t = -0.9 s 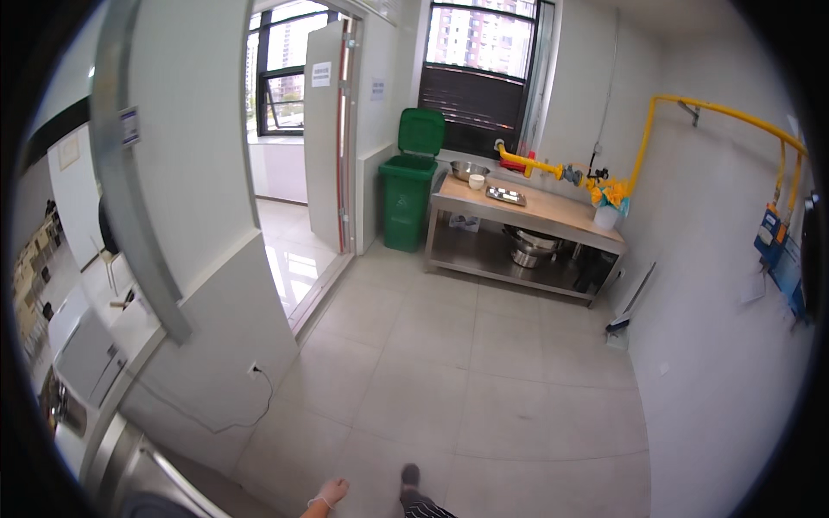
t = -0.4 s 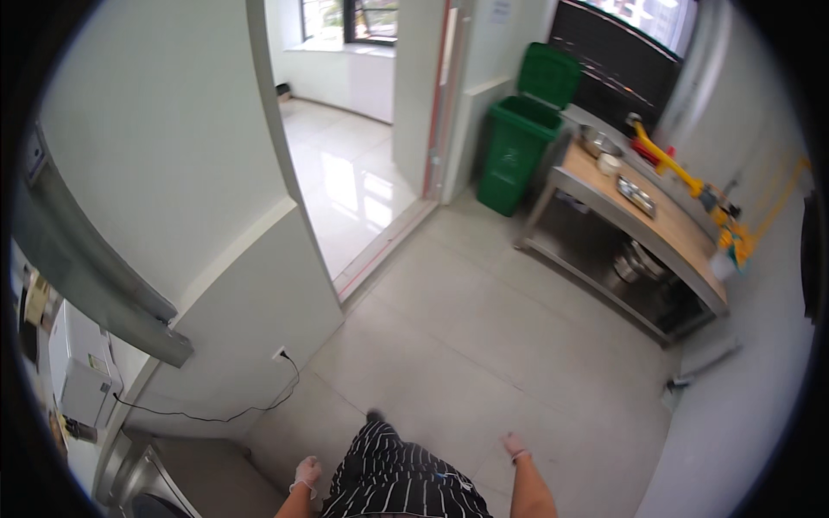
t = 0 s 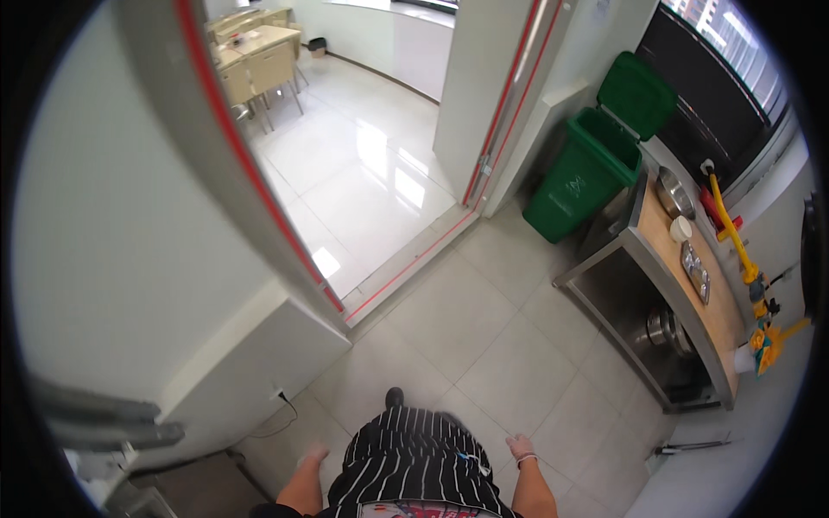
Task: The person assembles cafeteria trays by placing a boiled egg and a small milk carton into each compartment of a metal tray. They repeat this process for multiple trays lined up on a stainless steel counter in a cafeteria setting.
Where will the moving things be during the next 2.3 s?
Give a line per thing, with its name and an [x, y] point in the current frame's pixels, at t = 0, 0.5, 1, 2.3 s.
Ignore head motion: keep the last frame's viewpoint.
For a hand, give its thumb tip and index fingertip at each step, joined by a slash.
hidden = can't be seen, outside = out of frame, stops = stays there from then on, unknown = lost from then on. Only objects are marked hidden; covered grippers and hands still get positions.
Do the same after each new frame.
left hand: [323, 447]/[322, 442] [360, 314]/[355, 316] [351, 290]/[351, 300] [238, 217]/[243, 223]
right hand: [504, 438]/[516, 434] [511, 369]/[516, 372] [488, 215]/[491, 218] [233, 154]/[236, 155]

